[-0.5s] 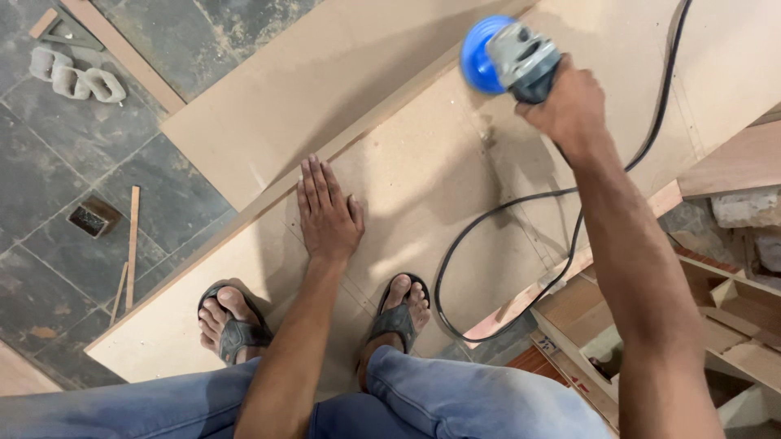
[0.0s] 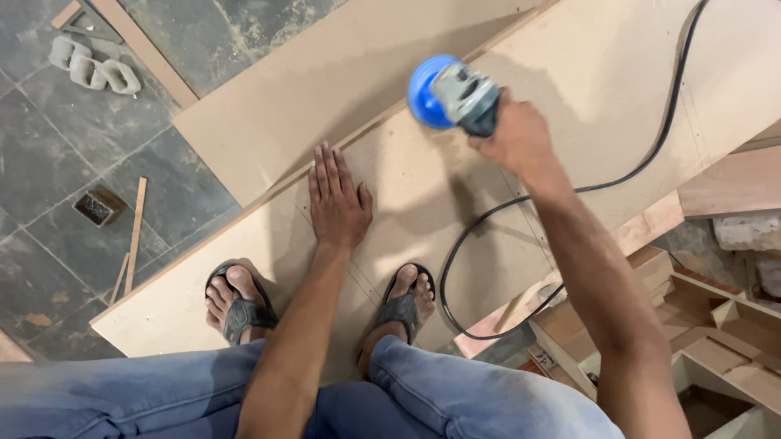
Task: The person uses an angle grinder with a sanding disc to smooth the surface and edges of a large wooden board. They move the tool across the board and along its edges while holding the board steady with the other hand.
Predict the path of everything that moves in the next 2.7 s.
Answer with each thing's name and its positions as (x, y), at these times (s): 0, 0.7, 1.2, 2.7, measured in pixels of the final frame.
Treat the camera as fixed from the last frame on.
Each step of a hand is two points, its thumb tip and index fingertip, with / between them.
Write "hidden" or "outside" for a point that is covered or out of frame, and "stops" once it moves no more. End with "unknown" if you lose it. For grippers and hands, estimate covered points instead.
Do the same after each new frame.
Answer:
angle grinder with blue sanding disc: (461, 96) (520, 72) (438, 112) (403, 127)
left hand: (363, 187)/(333, 152) (362, 189)/(332, 153) (360, 188)/(325, 154) (336, 195)/(294, 166)
right hand: (474, 143)/(506, 102) (521, 113)/(563, 78) (456, 158)/(484, 115) (428, 171)/(450, 130)

